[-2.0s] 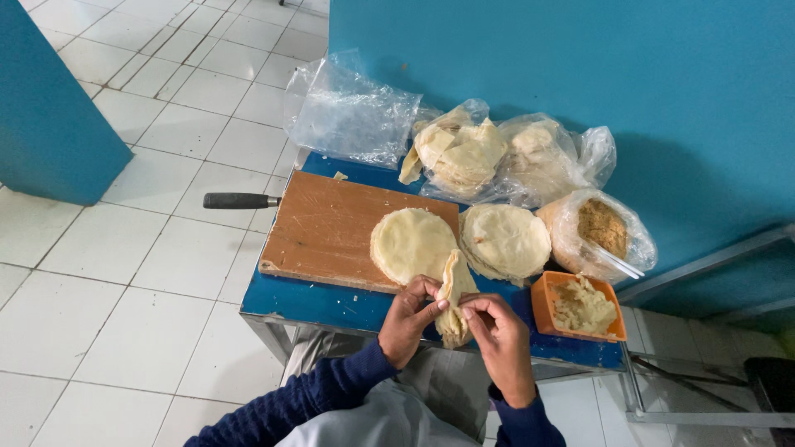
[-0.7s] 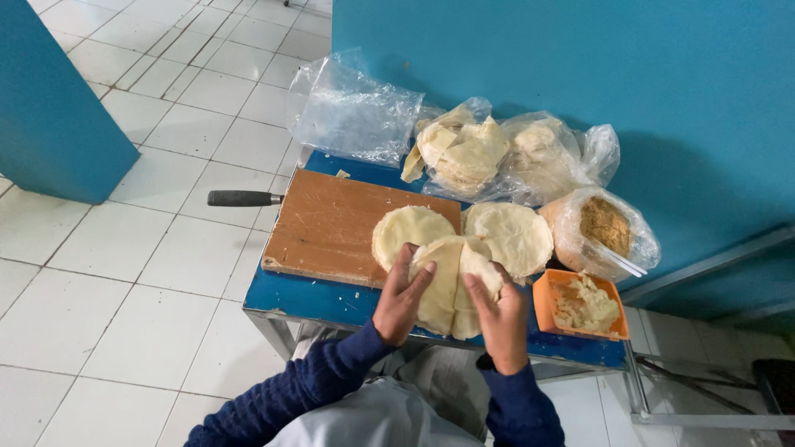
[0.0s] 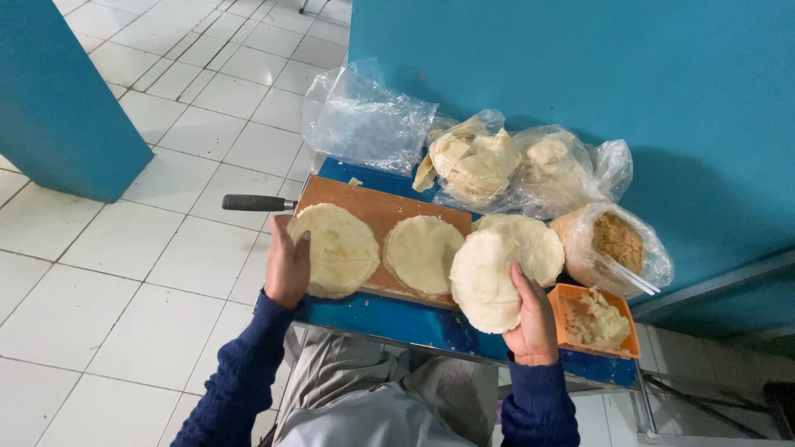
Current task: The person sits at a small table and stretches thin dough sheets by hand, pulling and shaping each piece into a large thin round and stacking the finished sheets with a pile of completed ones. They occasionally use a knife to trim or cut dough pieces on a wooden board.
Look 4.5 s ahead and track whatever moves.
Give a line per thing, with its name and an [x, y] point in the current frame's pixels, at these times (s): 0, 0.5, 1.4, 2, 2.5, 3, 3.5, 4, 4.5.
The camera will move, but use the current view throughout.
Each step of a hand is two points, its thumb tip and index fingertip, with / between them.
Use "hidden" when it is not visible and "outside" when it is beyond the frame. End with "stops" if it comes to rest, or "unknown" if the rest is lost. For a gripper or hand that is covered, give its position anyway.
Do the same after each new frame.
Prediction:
thin round dough sheet: [486, 281] [466, 306] [459, 308] [456, 313] [454, 319] [459, 317] [460, 326] [458, 335] [457, 334]
left hand: [309, 233]/[293, 215] [463, 306]/[454, 296] [457, 330]/[452, 324] [448, 326]/[446, 326] [450, 326]/[447, 324] [454, 352]/[454, 342] [465, 339]/[460, 329] [462, 342]/[457, 335] [457, 339]/[455, 338]
right hand: [520, 269]/[502, 255] [469, 313]/[464, 307] [468, 324]/[463, 327] [467, 324]/[459, 328] [464, 328]/[457, 332] [471, 330]/[469, 327] [468, 343]/[472, 341] stops

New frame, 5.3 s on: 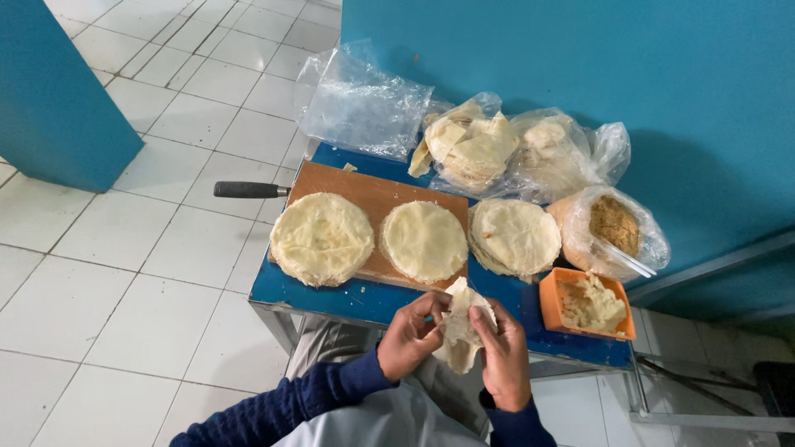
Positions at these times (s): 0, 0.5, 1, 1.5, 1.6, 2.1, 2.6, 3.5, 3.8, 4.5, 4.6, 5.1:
thin round dough sheet: [462, 324] [460, 324] [467, 311] [467, 323] [474, 321] [525, 246] [425, 239] hidden hidden hidden hidden hidden
thin round dough sheet: hidden hidden hidden [437, 327] [435, 323] [310, 255] [323, 231] [425, 236] stops
left hand: [444, 332]/[441, 329] [467, 311]/[450, 303] [451, 312]/[445, 308] [452, 302]/[450, 289] [434, 285]/[437, 275] [314, 231]/[322, 213] [328, 210]/[322, 209] [424, 208]/[423, 195] [411, 205]/[407, 188] [299, 228]/[274, 220] [300, 230]/[274, 221] [312, 217]/[299, 208]
right hand: [475, 309]/[467, 301] [479, 315]/[475, 309] [484, 310]/[472, 294] [484, 310]/[476, 300] [494, 309]/[481, 298] [539, 240]/[531, 231] [427, 269]/[417, 247] [455, 222]/[464, 223] [455, 229]/[463, 225] [388, 260]/[384, 225] [363, 270]/[357, 236] [304, 272]/[315, 229]

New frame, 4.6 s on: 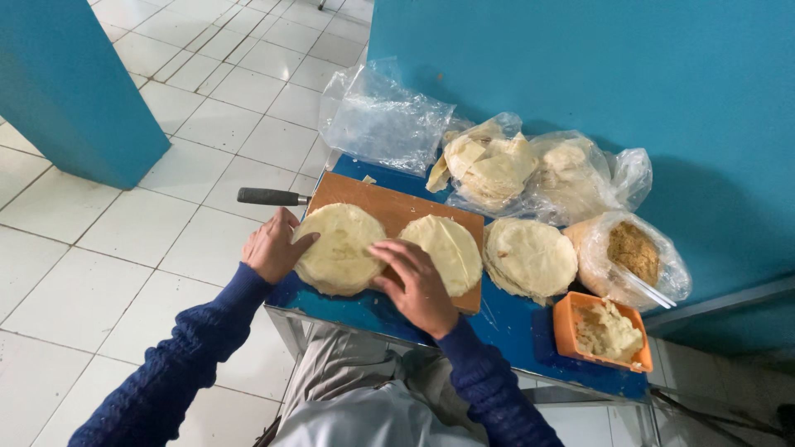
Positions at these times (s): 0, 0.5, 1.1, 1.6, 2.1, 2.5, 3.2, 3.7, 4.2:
stack of round dough sheets: [339, 248] [338, 247] [467, 267] [485, 289] [481, 297] [470, 306] [482, 312] [463, 300] [462, 305]
left hand: [315, 238]/[291, 227] [328, 226]/[316, 216] [458, 282]/[450, 255] [472, 296]/[472, 276] [476, 313]/[464, 295] [455, 300]/[452, 294] [463, 302]/[467, 299] [432, 290]/[436, 285] [427, 299]/[428, 292]
right hand: [376, 282]/[372, 248] [318, 280]/[332, 238] [470, 280]/[466, 274] [494, 297]/[485, 295] [484, 313]/[481, 315] [506, 317]/[493, 309] [498, 296]/[504, 287] [498, 294]/[496, 275] [488, 280]/[494, 271]

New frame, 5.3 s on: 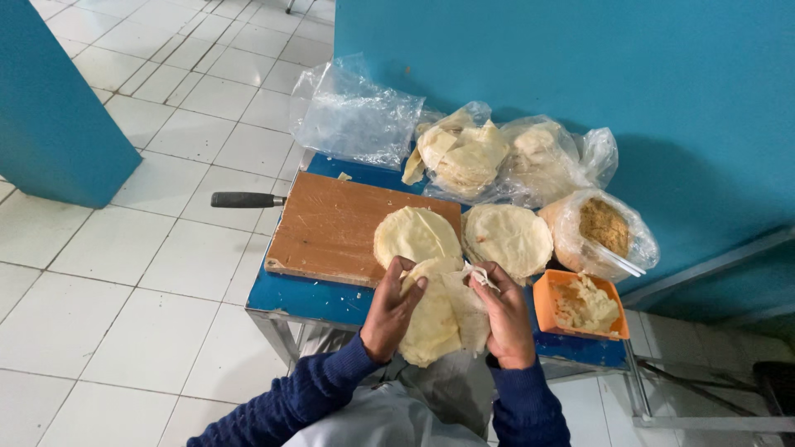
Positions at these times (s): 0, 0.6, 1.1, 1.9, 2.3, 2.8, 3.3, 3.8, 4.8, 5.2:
stack of round dough sheets: [431, 312] [431, 316] [407, 293] [304, 257] [305, 254] [329, 249] [348, 262] [366, 275] [330, 255] [322, 266]
thin round dough sheet: [467, 308] [457, 305] [463, 301] [414, 244] stops
thin round dough sheet: hidden hidden hidden hidden hidden hidden hidden [402, 274] [464, 274] [464, 318]
left hand: [426, 281]/[421, 271] [423, 290]/[419, 275] [396, 262]/[393, 254] [269, 253]/[273, 244] [277, 271]/[281, 236] [300, 255]/[319, 228] [340, 271]/[337, 268] [343, 279]/[350, 274] [283, 236]/[292, 234] [385, 277]/[379, 247]
right hand: [472, 277]/[469, 272] [465, 280]/[472, 276] [482, 290]/[462, 278] [417, 257]/[420, 241] [421, 277]/[415, 260] [360, 297]/[360, 269] [357, 298]/[368, 266] [426, 267]/[415, 256] [489, 272]/[480, 254] [487, 295]/[472, 281]

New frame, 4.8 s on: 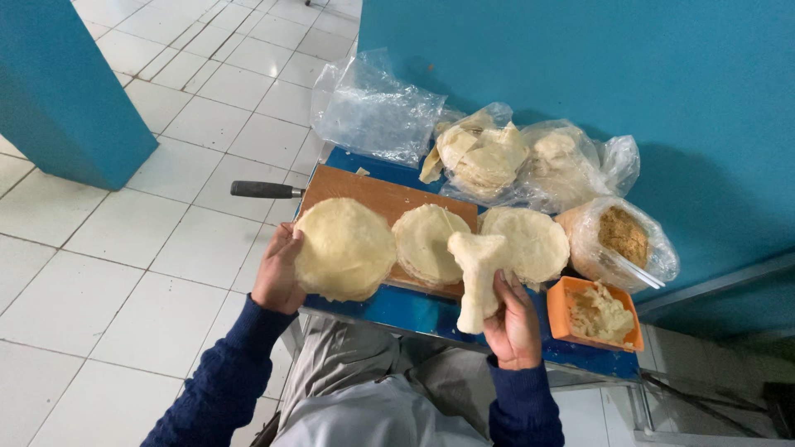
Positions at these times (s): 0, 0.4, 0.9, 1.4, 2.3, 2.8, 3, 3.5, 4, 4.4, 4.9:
thin round dough sheet: [477, 276] [475, 320] [456, 315] [468, 320] [475, 315] [465, 321] [478, 319] [527, 279] [431, 246] [438, 247] [438, 247]
thin round dough sheet: hidden hidden hidden hidden hidden hidden [447, 304] [343, 252] [318, 244] [392, 243] [464, 200]
left hand: [297, 227]/[307, 227] [398, 274]/[394, 244] [448, 305]/[450, 311] [445, 310]/[448, 311] [448, 308]/[442, 300] [478, 309]/[460, 285] [461, 295]/[452, 279] [353, 237]/[360, 236] [318, 222]/[325, 214] [402, 226]/[405, 227] [443, 206]/[436, 194]
right hand: [502, 276]/[493, 257] [498, 299]/[483, 283] [481, 300]/[487, 291] [496, 313]/[494, 317] [512, 303]/[491, 291] [477, 300]/[482, 294] [503, 289]/[506, 288] [532, 252]/[533, 247] [446, 219]/[457, 209] [457, 224]/[450, 200] [483, 216]/[480, 210]

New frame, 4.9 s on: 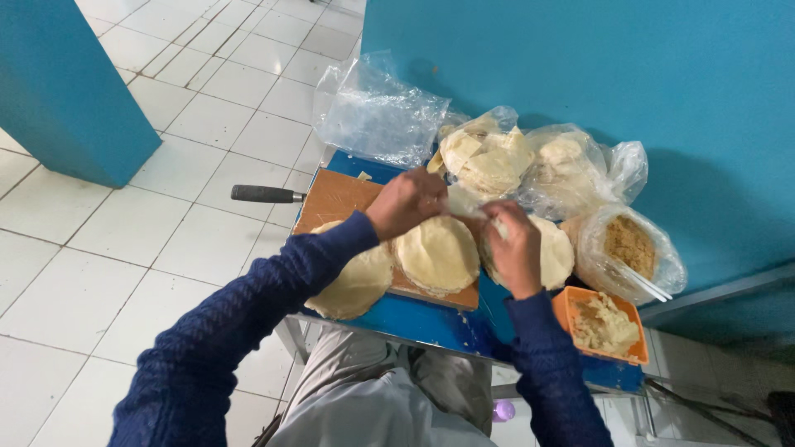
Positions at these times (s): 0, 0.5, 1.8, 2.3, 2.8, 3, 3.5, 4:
stack of round dough sheets: [345, 272] [345, 272] [443, 229] [445, 245] [435, 249] [393, 238] [337, 212] [407, 225]
thin round dough sheet: [467, 206] [438, 252] [429, 280] [429, 280] [429, 280] [429, 280] hidden hidden
thin round dough sheet: hidden hidden hidden hidden [478, 254] [506, 248] [436, 251] [450, 259]
left hand: [446, 211]/[440, 200] [415, 272]/[424, 256] [429, 245]/[434, 210] [451, 258]/[449, 243] [399, 237]/[415, 208] [350, 227]/[368, 196] [289, 210]/[313, 185] [373, 220]/[389, 197]
right hand: [487, 222]/[483, 216] [474, 287]/[455, 267] [436, 258]/[445, 217] [468, 258]/[469, 237] [510, 254]/[500, 242] [544, 249]/[534, 239] [438, 274]/[431, 256] [468, 258]/[468, 233]

